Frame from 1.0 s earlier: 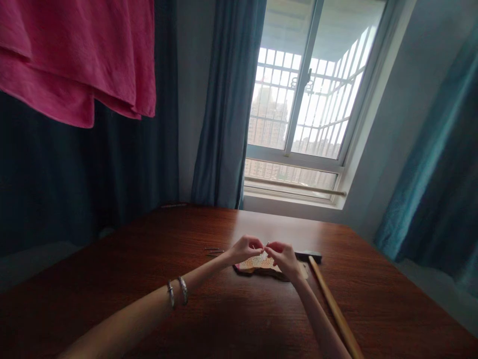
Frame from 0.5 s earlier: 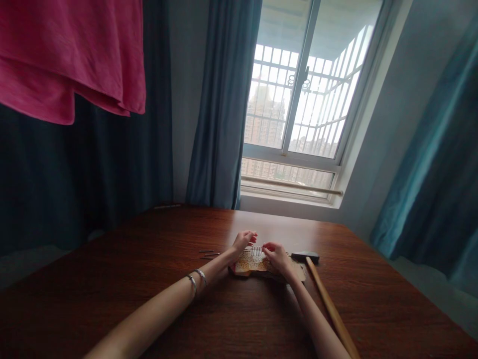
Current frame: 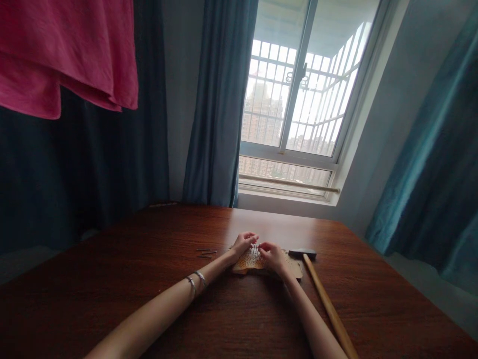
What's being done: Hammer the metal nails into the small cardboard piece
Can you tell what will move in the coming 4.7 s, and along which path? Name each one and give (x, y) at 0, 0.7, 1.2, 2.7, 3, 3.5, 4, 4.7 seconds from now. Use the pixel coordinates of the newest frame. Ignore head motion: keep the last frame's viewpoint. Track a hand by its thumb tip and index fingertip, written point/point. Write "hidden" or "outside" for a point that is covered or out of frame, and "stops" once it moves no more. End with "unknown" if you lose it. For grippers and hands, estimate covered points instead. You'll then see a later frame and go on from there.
hammer with wooden handle: (322, 294) (322, 294) (322, 294) (281, 267) (280, 268) (279, 267) (304, 273) (320, 284)
left hand: (258, 238)/(259, 240) (260, 247)/(260, 246) stops
right hand: (261, 249)/(258, 250) (260, 251)/(257, 251) (327, 295)/(333, 289) (296, 294)/(291, 280) (296, 295)/(289, 281) (295, 296)/(288, 282) (313, 298)/(316, 289) (330, 305)/(331, 300)

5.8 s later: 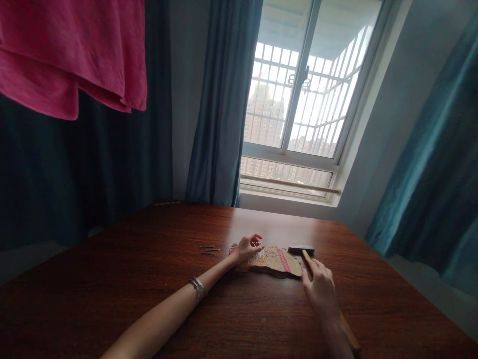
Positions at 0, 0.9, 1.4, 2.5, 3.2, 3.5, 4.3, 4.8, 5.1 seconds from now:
metal nail: hidden hidden hidden (254, 244) (270, 238) (265, 244) (263, 246) stops
left hand: (263, 247)/(262, 241) (210, 244)/(211, 243) (207, 247)/(209, 247) (253, 248)/(249, 251) (257, 226)/(257, 229) (258, 230)/(260, 234) (263, 243)/(263, 242) stops
right hand: (307, 271)/(307, 259) (281, 247)/(276, 245) (280, 248)/(276, 247) (261, 252)/(254, 246) (270, 241)/(268, 239) (266, 245)/(263, 245) (264, 247)/(262, 247) (264, 249)/(262, 249) (278, 244)/(276, 240)

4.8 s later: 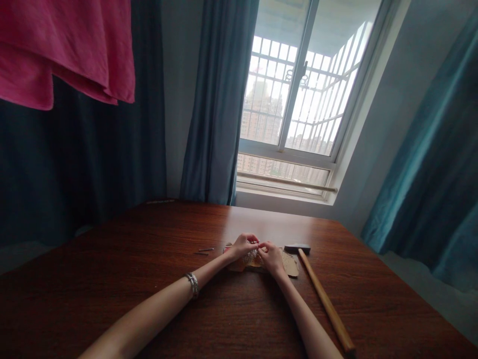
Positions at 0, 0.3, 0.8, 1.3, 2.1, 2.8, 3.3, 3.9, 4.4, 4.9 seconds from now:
hammer with wooden handle: (319, 289) (319, 289) (318, 287) (318, 285) (283, 265) stops
right hand: (260, 248)/(257, 248) (274, 243)/(272, 239) (328, 309)/(333, 303) (328, 308)/(326, 303) (300, 294)/(294, 280) stops

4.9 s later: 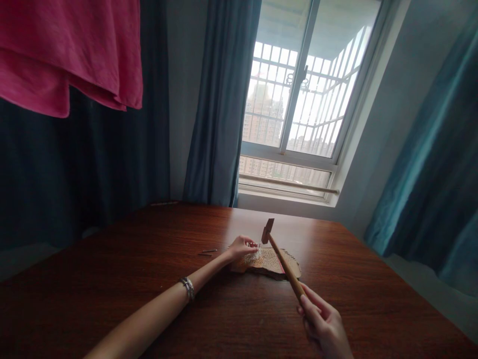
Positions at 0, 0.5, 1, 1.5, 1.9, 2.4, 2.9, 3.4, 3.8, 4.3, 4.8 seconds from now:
hammer with wooden handle: (285, 265) (283, 266) (283, 265) (283, 265) (282, 266) (306, 268) (324, 277) (323, 280) (323, 284) stops
left hand: (258, 250)/(256, 249) (261, 249)/(260, 248) (260, 249)/(259, 250) (260, 249)/(258, 251) (260, 250)/(259, 250) (258, 249)/(258, 244) (258, 248)/(257, 248) (257, 249)/(257, 248) (257, 249)/(257, 249) (236, 232)/(237, 233) (208, 244)/(206, 245)
right hand: (303, 295)/(297, 283) (302, 296)/(295, 284) (302, 295)/(296, 283) (302, 296)/(294, 283) (302, 296)/(294, 284) (320, 297)/(316, 284) (332, 298)/(337, 292) (332, 300)/(335, 295) (332, 305)/(332, 295) (330, 309)/(331, 298) (325, 303)/(325, 291)

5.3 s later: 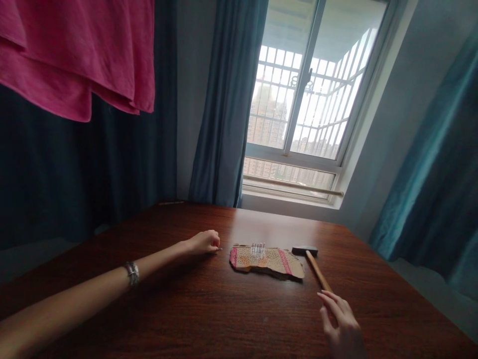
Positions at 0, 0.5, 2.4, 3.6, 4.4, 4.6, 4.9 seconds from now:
metal nail: (219, 248) (218, 245) (270, 243) (265, 249) stops
left hand: (217, 250)/(216, 250) (218, 245)/(218, 246) (254, 231)/(256, 230) (267, 248)/(266, 244) stops
right hand: (323, 307)/(319, 295) (316, 301)/(312, 291) (271, 242)/(269, 243) (266, 248)/(264, 249) (297, 255)/(294, 249) (328, 284)/(331, 278) (332, 300)/(333, 299)

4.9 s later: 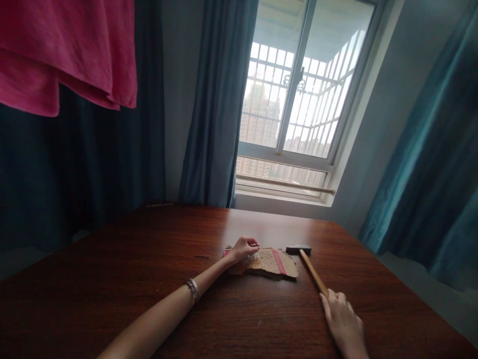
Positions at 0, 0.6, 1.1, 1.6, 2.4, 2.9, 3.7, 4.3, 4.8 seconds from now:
hammer with wooden handle: (321, 287) (287, 262) (279, 265) (280, 266) (280, 268) (281, 269) (313, 277) (314, 279) (313, 280)
left hand: (259, 247)/(259, 246) (259, 248)/(260, 248) (259, 248)/(259, 249) (259, 249)/(259, 249) (259, 249)/(259, 249) (260, 249)/(259, 250) (255, 236)/(257, 240) (222, 235)/(220, 237) (201, 257)/(200, 257)
right hand: (325, 298)/(327, 297) (299, 281)/(296, 294) (290, 284)/(290, 297) (291, 285)/(288, 298) (291, 286)/(288, 298) (293, 288)/(288, 297) (319, 287)/(316, 278) (320, 291)/(318, 281) (319, 292)/(317, 284)

